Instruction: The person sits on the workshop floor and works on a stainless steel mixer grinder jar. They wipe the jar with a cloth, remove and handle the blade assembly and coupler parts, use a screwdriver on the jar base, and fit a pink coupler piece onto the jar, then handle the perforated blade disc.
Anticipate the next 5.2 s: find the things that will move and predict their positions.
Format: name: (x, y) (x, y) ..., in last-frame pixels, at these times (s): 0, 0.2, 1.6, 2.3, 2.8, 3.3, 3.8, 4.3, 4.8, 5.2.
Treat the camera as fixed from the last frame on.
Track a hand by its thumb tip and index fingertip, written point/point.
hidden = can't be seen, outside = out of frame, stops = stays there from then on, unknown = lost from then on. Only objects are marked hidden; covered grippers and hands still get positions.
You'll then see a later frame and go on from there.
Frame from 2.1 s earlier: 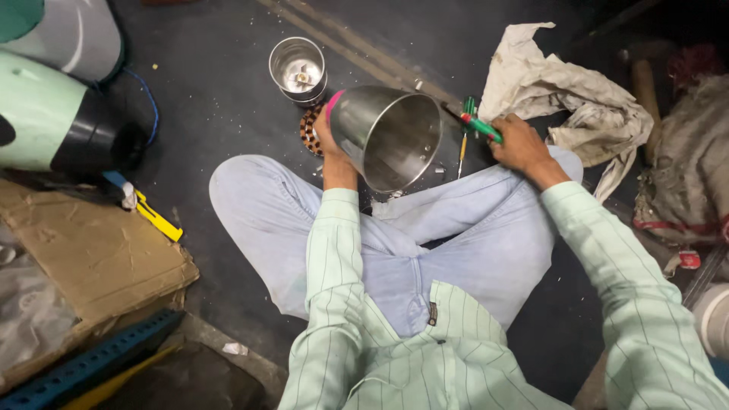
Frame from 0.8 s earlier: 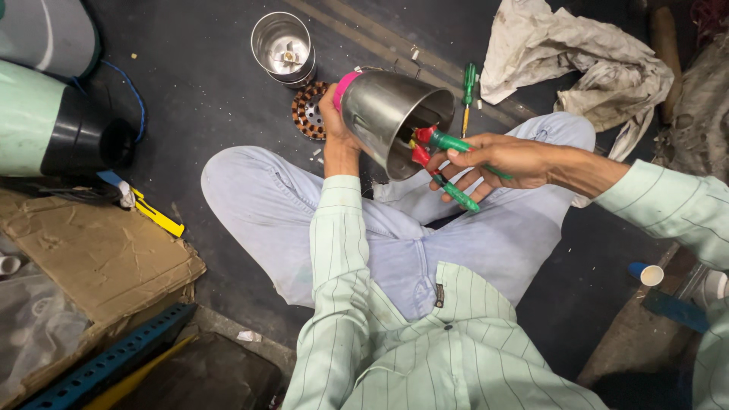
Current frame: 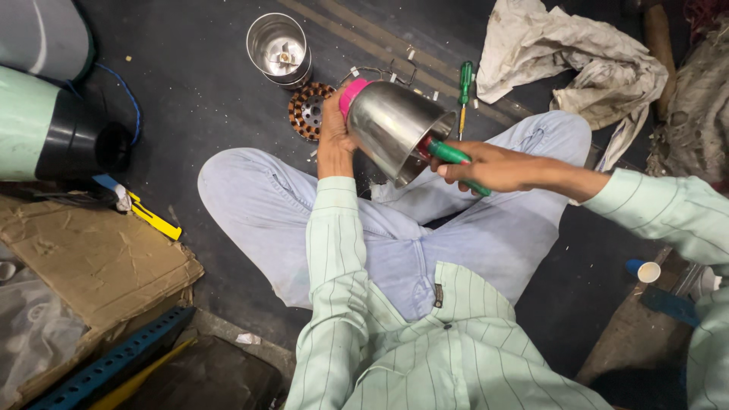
large steel mixer jar with pink coupler: (394, 128) (394, 126) (369, 93) (361, 66) (354, 44) stops
red and green pliers: (440, 153) (433, 150) (472, 86) stops
round copper-wound stator disc: (311, 112) (311, 112) (311, 112) (314, 109) (323, 109) (415, 112) (412, 135) (389, 119) stops
left hand: (349, 80)/(359, 80) (348, 79)/(360, 80) (314, 81)/(338, 70) (315, 91)/(284, 101) (356, 114)/(294, 92) (388, 95)/(413, 93) (403, 130)/(389, 126) (378, 109)/(365, 103) (365, 100)/(377, 104) (374, 102)/(380, 102)
right hand: (440, 172)/(436, 172) (438, 172)/(437, 158) (445, 91)/(447, 65) unknown

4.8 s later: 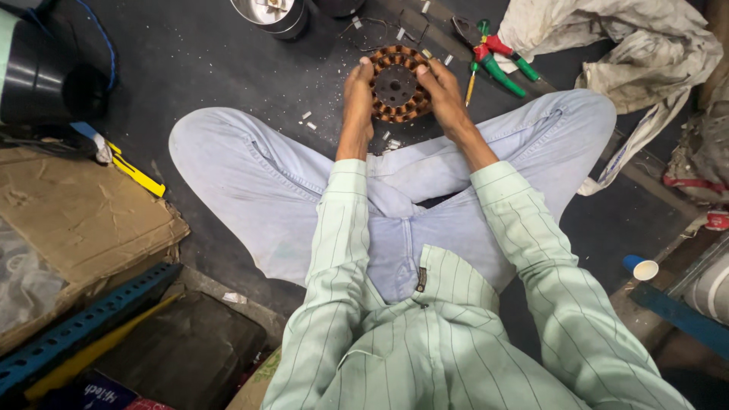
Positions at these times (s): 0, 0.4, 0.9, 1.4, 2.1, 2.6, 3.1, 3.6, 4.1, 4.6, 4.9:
large steel mixer jar with pink coupler: (339, 6) (339, 6) (339, 6) (339, 6) (339, 6) (339, 6) (339, 6) (339, 6) (339, 6) (339, 6) outside
small steel mixer jar: (270, 14) (270, 14) (270, 14) (270, 14) (270, 14) (270, 14) (270, 14) outside outside outside outside
round copper-wound stator disc: (395, 84) (397, 84) (394, 87) (398, 89) (402, 85) (401, 86) (400, 89) (408, 85) (409, 79) (416, 78) (417, 79)
left hand: (366, 58)/(381, 62) (376, 61)/(383, 61) (377, 62)/(382, 60) (383, 64)/(386, 60) (386, 94)/(387, 72) (378, 90)/(375, 52) (328, 26)/outside (286, 16)/outside outside outside outside
right hand: (417, 64)/(408, 64) (413, 73)/(409, 62) (411, 76)/(407, 68) (419, 82)/(413, 70) (401, 97)/(409, 73) (397, 101)/(406, 74) (393, 108)/(399, 73) (403, 99)/(411, 68) (408, 88)/(413, 64) (412, 83)/(418, 59) (413, 83)/(418, 60)

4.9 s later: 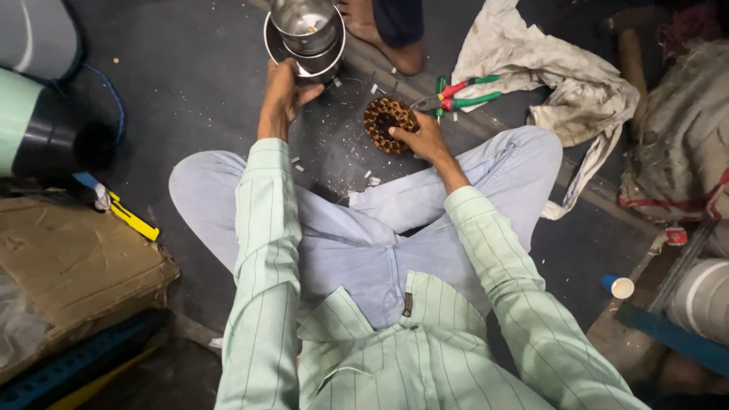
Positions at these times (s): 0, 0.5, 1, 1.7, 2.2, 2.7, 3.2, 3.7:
large steel mixer jar with pink coupler: (304, 50) (294, 62) (81, 183) (140, 249) stops
small steel mixer jar: (304, 23) (289, 34) (47, 187) (118, 250) stops
round copper-wound stator disc: (391, 124) (400, 133) (395, 124) (393, 135) (366, 148) (357, 154) (361, 148) (360, 146)
left hand: (296, 59)/(290, 41) (276, 72)/(284, 42) (110, 217)/(110, 197) (179, 264)/(197, 254) (199, 112)/(202, 108) (174, 24)/(155, 0) outside outside
right hand: (387, 128)/(390, 110) (401, 131)/(401, 128) (402, 124)/(406, 118) (395, 139)/(396, 131) (372, 166)/(370, 139) (371, 178)/(363, 146) (369, 163)/(367, 139) (365, 158)/(367, 139)

